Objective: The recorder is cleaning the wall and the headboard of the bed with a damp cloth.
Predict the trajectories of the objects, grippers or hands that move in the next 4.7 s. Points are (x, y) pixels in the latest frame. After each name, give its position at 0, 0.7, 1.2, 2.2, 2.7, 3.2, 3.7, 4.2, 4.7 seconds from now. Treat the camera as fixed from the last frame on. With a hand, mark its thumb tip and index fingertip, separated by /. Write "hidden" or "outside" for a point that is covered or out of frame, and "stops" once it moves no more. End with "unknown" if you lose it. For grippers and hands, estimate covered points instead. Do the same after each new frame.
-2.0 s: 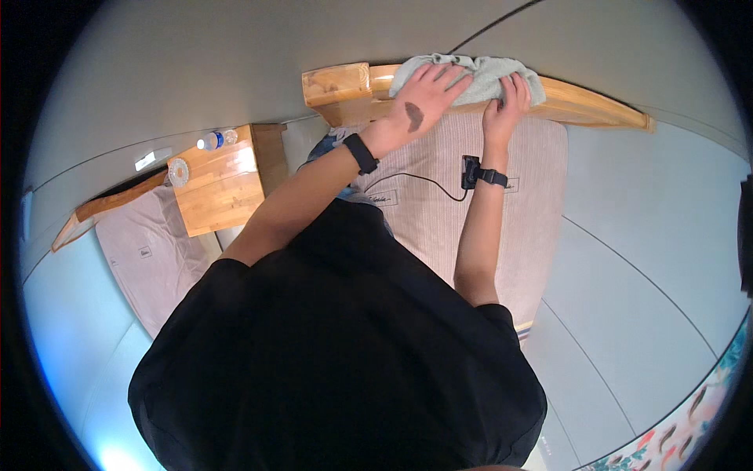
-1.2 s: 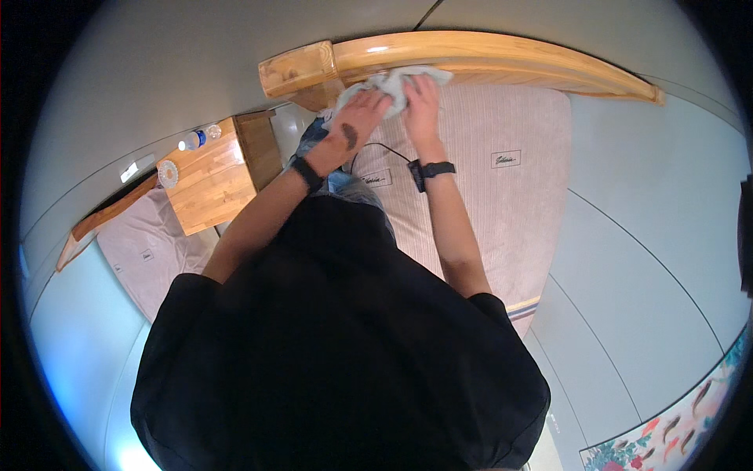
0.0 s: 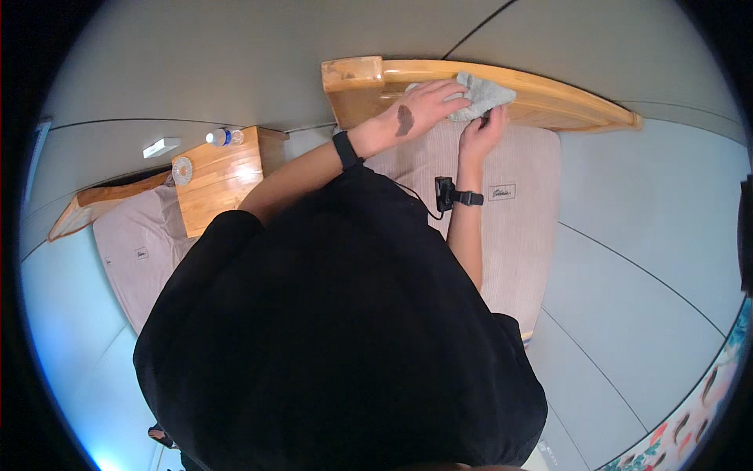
light gray cloth: (473, 97) (368, 77) (460, 77) (309, 83) (284, 117) (270, 119) (275, 119) (281, 119) (287, 119)
left hand: (440, 112)/(463, 99) (325, 97)/(348, 82) (419, 92)/(446, 78) (296, 123)/(282, 77) (289, 138)/(280, 91) (260, 152)/(257, 110) (248, 123)/(265, 76) (255, 120)/(275, 83) (272, 145)/(287, 97)
right hand: (475, 114)/(482, 100) (382, 99)/(370, 77) (473, 95)/(477, 73) (302, 104)/(296, 78) unknown

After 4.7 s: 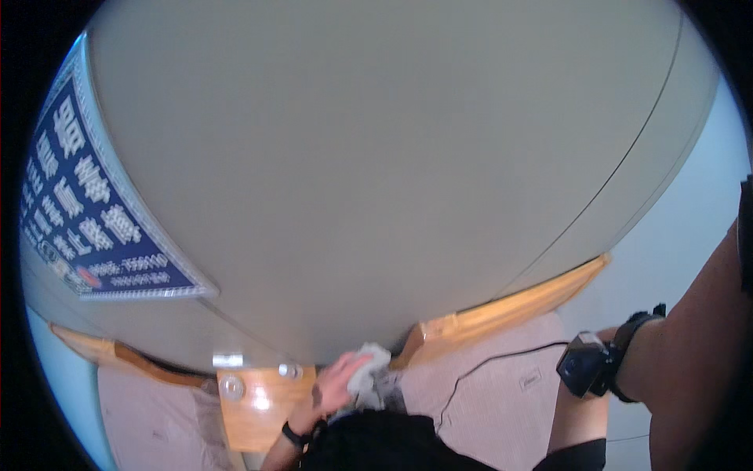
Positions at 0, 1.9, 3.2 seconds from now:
light gray cloth: (368, 370) (343, 249) (433, 253)
right hand: (667, 286)/(709, 265) (350, 263)/(334, 252) (440, 265)/(441, 253)

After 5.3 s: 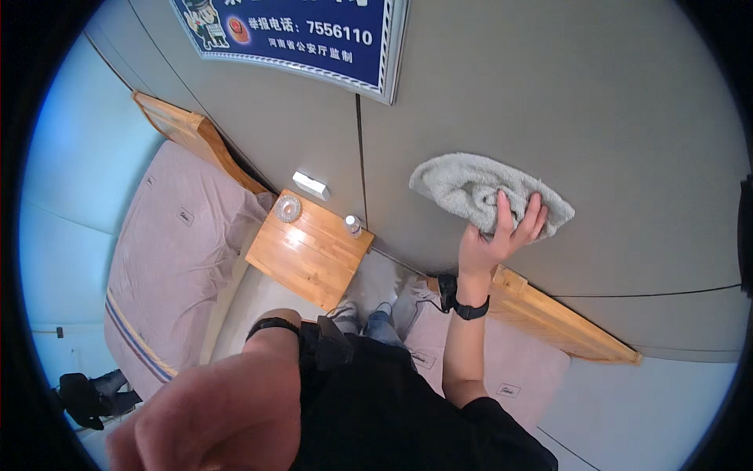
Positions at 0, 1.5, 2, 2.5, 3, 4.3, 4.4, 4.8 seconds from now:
light gray cloth: (485, 194) (489, 184) (524, 246) (613, 240) outside (398, 225) (382, 225) (358, 220)
right hand: (485, 207)/(495, 192) (483, 213)/(487, 189) (498, 258)/(524, 255) (589, 275)/(631, 275) (356, 20)/outside (394, 248)/(410, 235) (378, 248)/(389, 232) (355, 239)/(363, 220)

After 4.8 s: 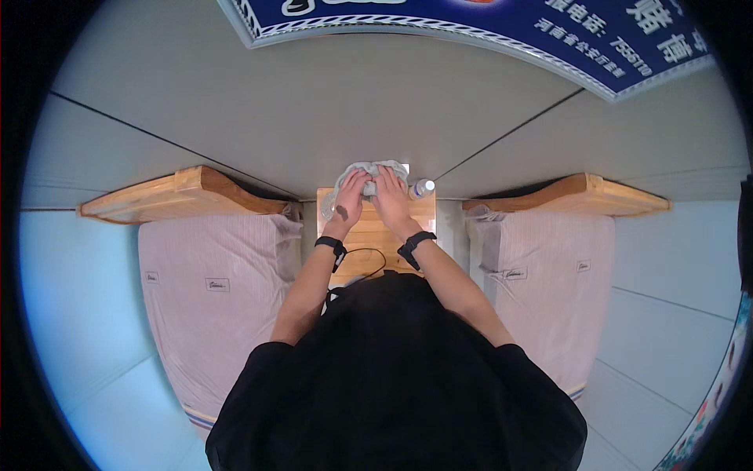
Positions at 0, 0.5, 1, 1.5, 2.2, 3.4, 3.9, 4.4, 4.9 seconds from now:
light gray cloth: (369, 180) (414, 234) (381, 299) (397, 266) (377, 250) (403, 223) (408, 263) (369, 265) (318, 308)
left hand: (358, 195)/(370, 178) (406, 235)/(416, 225) (377, 291)/(379, 283) (382, 284)/(386, 266) (367, 268)/(371, 254) (391, 242)/(399, 221) (396, 280)/(405, 261) (364, 278)/(368, 264) (313, 314)/(315, 303)
right hand: (376, 197)/(375, 177) (419, 236)/(421, 220) (384, 294)/(379, 280) (405, 284)/(400, 267) (384, 259)/(384, 240) (416, 236)/(411, 221) (421, 279)/(418, 263) (382, 281)/(377, 265) (331, 304)/(320, 298)

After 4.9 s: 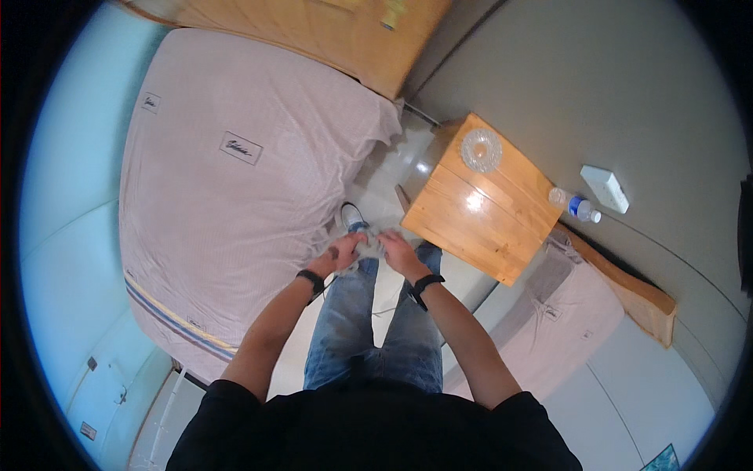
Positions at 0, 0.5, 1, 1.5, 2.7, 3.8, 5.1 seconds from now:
light gray cloth: (367, 248) (319, 283) outside outside outside (282, 16) outside
left hand: (355, 252)/(366, 241) (296, 307)/(307, 286) (332, 2)/outside outside outside (264, 27)/(281, 3) outside
right hand: (387, 252)/(377, 238) (358, 294)/(332, 271) (456, 37)/outside outside outside (301, 37)/(296, 19) (474, 13)/outside

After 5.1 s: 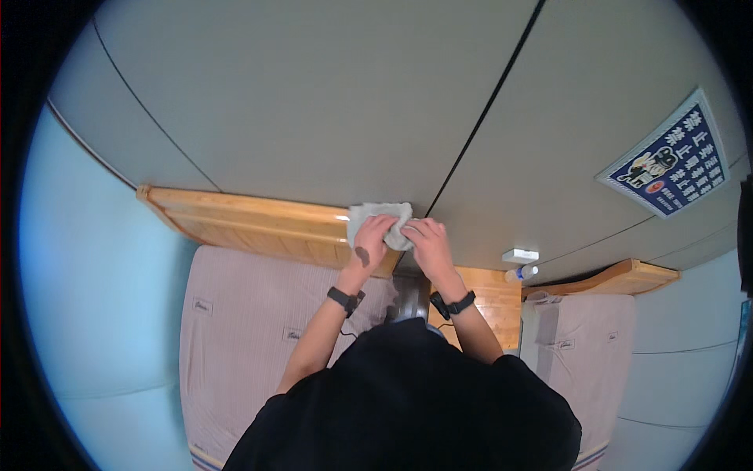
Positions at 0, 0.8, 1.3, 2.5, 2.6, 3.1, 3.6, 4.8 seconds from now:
light gray cloth: (382, 224) (369, 104) (498, 116) (340, 149) (402, 136) (447, 191) (462, 122) (327, 221)
left hand: (381, 238)/(396, 217) (345, 142)/(342, 107) (453, 133)/(495, 110) (360, 181)/(346, 159) (391, 169)/(394, 139) (431, 204)/(450, 189) (428, 148)/(456, 124) (311, 238)/(318, 220)
right hand: (418, 242)/(404, 230) (381, 135)/(362, 106) (517, 146)/(528, 118) (342, 185)/(323, 176) (410, 161)/(397, 148) (460, 212)/(452, 198) (477, 148)/(468, 129) (337, 238)/(323, 224)

